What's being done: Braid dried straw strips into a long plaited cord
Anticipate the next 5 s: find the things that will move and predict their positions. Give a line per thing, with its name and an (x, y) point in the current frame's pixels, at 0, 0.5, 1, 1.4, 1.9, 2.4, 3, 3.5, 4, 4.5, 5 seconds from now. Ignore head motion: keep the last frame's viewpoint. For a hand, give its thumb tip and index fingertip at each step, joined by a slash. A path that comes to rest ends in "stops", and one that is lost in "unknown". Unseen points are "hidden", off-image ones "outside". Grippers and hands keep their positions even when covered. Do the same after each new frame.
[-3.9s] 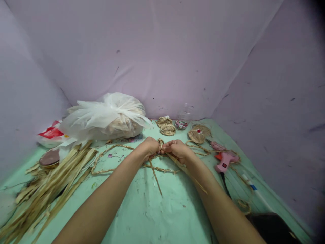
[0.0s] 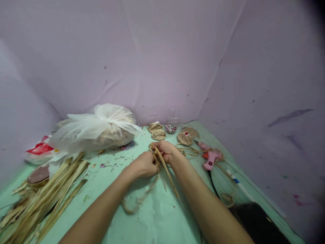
left hand: (157, 168)/(160, 167) (192, 154)/(194, 147) (195, 215)/(197, 196) (151, 151)/(153, 151) (154, 155)/(154, 157) (153, 157)/(150, 157) (154, 157)/(151, 157) (148, 159)/(148, 159) (148, 160)/(147, 160) (148, 160)/(150, 161) (148, 160)/(151, 161)
right hand: (153, 145)/(156, 147) (154, 149)/(154, 150) (153, 152)/(156, 155) (153, 152)/(157, 156) (153, 156)/(155, 158) (155, 157)/(156, 158) (157, 160)/(158, 162) (158, 151)/(156, 153) (152, 154)/(152, 156) (154, 156)/(153, 156) (153, 154)/(155, 156)

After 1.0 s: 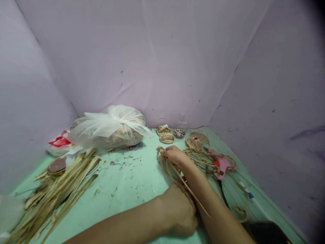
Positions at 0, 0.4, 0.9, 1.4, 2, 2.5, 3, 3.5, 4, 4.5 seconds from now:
left hand: (203, 225)/(206, 205) (159, 154)/(161, 153) (162, 158)/(162, 159) (161, 159)/(158, 159) (161, 160)/(159, 159) (156, 161)/(156, 161) (156, 162)/(155, 162) (156, 162)/(157, 163) stops
right hand: (161, 154)/(164, 158) (161, 154)/(165, 159) (160, 158)/(163, 160) (163, 159)/(163, 161) (165, 163)/(165, 165) (166, 154)/(164, 156) (159, 156)/(160, 159) stops

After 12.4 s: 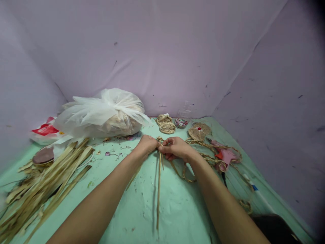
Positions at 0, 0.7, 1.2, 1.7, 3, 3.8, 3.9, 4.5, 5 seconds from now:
right hand: (158, 150)/(162, 149) (163, 147)/(161, 148) (163, 148)/(160, 148) (161, 146)/(161, 148) (163, 148)/(160, 146) (159, 143)/(161, 147) (158, 142)/(161, 148) (162, 144)/(162, 147) (165, 148)/(162, 151)

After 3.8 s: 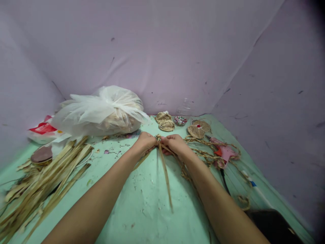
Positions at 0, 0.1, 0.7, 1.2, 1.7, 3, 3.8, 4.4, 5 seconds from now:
right hand: (158, 141)/(160, 145) (157, 140)/(160, 146) (161, 142)/(162, 144) (164, 146)/(161, 148) (163, 145)/(162, 146) (162, 150)/(166, 147) (162, 145)/(162, 145) (161, 143)/(163, 145) (161, 145)/(160, 146)

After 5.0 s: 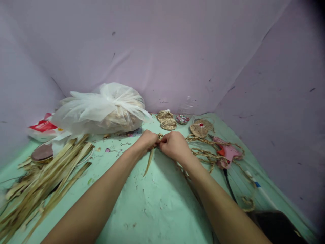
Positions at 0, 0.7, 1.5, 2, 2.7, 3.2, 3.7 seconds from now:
braided straw cord with loose strip ends: (160, 140) (159, 139) (160, 139) (172, 151) (160, 140) stops
left hand: (159, 143)/(157, 143) (160, 142)/(158, 143) (155, 144)/(155, 144) (168, 152)/(168, 149) (160, 145)/(159, 146) (162, 143)/(159, 144) (159, 143)/(157, 145)

